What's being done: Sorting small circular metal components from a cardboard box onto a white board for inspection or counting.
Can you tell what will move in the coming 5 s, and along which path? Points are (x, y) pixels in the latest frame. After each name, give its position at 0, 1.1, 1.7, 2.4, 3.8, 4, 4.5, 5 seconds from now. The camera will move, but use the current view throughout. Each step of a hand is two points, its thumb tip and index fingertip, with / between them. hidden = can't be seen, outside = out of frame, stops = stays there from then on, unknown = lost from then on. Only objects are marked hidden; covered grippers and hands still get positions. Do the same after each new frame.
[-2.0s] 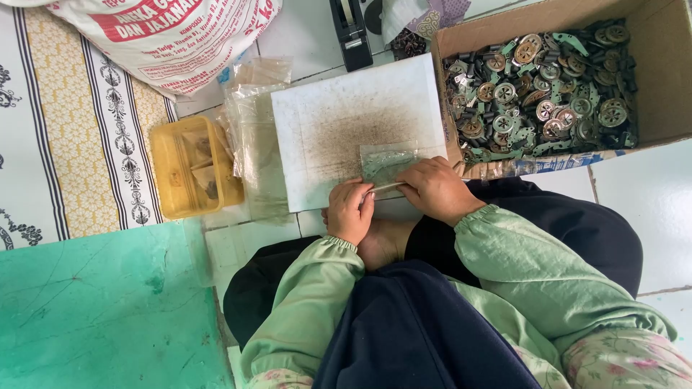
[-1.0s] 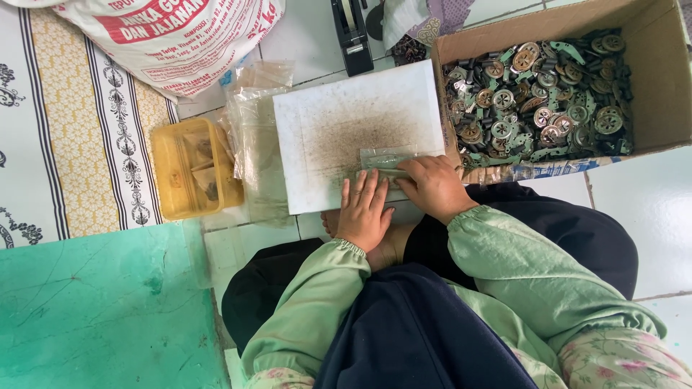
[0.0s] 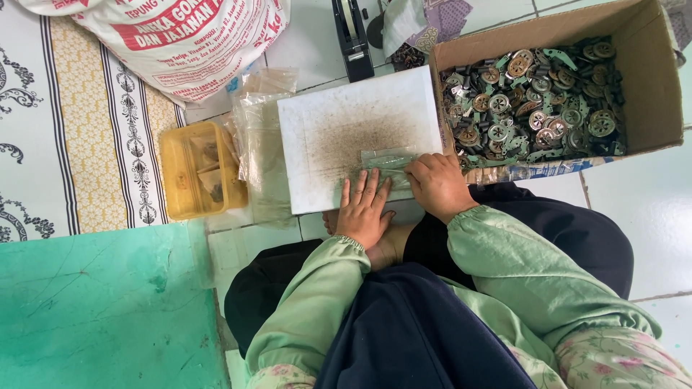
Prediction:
small clear plastic packet of metal parts: (388, 170) (383, 168) (366, 159) (364, 153) (373, 148) (373, 148) (366, 147) (376, 147)
left hand: (393, 212)/(390, 178) (383, 214)/(381, 181) (379, 209)/(365, 170) (378, 203)/(363, 164) (382, 200)/(373, 160) (383, 198)/(373, 161) (375, 189)/(372, 161) (392, 204)/(383, 160)
right hand: (409, 173)/(410, 170) (395, 217)/(391, 169) (383, 210)/(377, 156) (374, 49)/(383, 45) (380, 45)/(382, 46) (385, 50)/(388, 52) (394, 61)/(409, 64) (380, 61)/(385, 57)

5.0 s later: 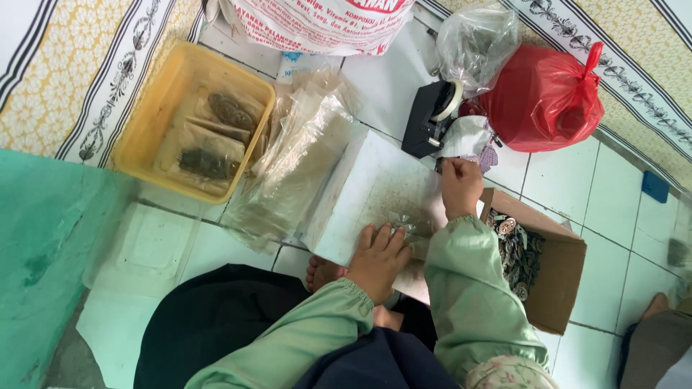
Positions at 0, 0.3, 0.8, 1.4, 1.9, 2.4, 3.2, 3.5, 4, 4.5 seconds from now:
strip of clear tape: (448, 161) (425, 223) (413, 236) (412, 236) (409, 236) (407, 237) (419, 243) (415, 243) stops
right hand: (445, 165)/(447, 164) (439, 223)/(436, 216) (418, 238)/(416, 234) (415, 240)/(412, 237) (414, 242)/(413, 239) (408, 243)/(410, 237) (427, 245)/(424, 241) (427, 247)/(418, 243) (424, 245)/(418, 241) (414, 249)/(411, 241)

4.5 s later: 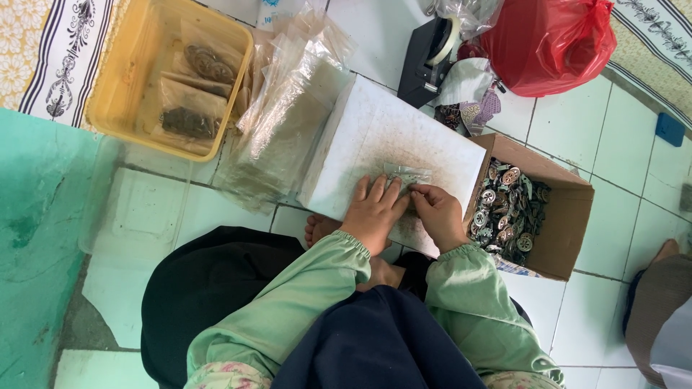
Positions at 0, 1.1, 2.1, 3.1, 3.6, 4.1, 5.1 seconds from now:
left hand: (386, 239)/(405, 195) (386, 239)/(404, 196) (401, 224)/(401, 194) stops

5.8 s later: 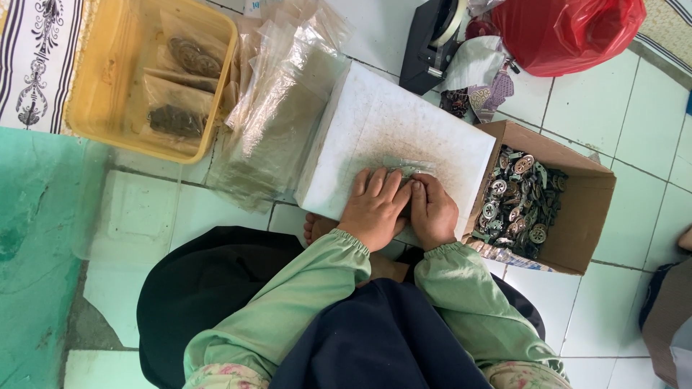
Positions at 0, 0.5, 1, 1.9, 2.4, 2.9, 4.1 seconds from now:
right hand: (418, 184)/(416, 174) (415, 186)/(415, 175) (414, 185)/(414, 175) (418, 183)/(414, 173) (431, 181)/(424, 173) (438, 182)/(435, 176) (412, 185)/(413, 178)

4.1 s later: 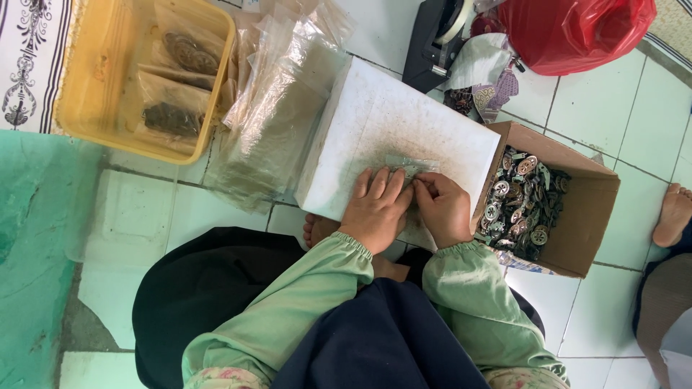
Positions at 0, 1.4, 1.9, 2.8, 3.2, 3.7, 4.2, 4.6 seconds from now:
small clear plastic packet of metal parts: (412, 172) (413, 173) (400, 187) (166, 27) (149, 2) (178, 28) stops
left hand: (404, 211)/(411, 186) (403, 208)/(411, 184) (399, 197)/(391, 198) (88, 79)/(92, 56) (75, 60)/(82, 38) (114, 54)/(116, 30) (379, 231)/(384, 230) (418, 284)/(420, 280)
right hand: (415, 187)/(416, 180) (423, 181)/(434, 172) (402, 211)/(409, 196) (209, 48)/(206, 33) (177, 15)/outside (197, 111)/(194, 91) (384, 244)/(385, 238) (428, 243)/(429, 243)

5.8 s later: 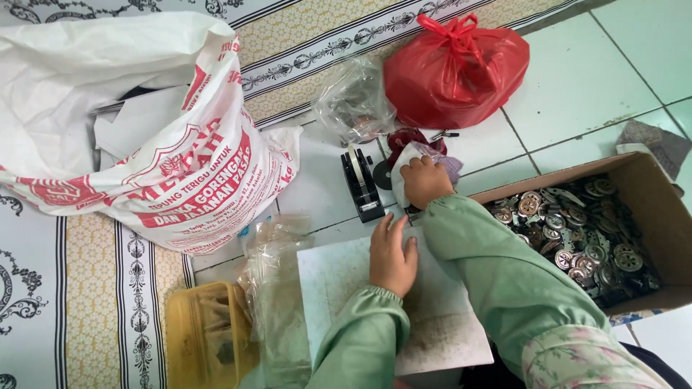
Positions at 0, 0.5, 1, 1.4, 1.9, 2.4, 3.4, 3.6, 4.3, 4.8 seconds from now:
white and purple patterned cloth: (426, 169) (444, 295) outside outside (469, 385) outside (455, 380) (445, 382) (452, 356) (414, 153)
left hand: (412, 239)/(406, 215) (459, 333)/(460, 289) outside outside (453, 375)/(447, 386) outside outside/(449, 362) (430, 360)/(414, 338) outside/(438, 369) outside/(440, 374)
right hand: (411, 179)/(410, 174) (449, 312)/(433, 273) outside outside/(459, 383) outside (492, 368)/outside outside/(451, 369) outside/(447, 371) (467, 344)/(469, 338) (439, 167)/(441, 139)

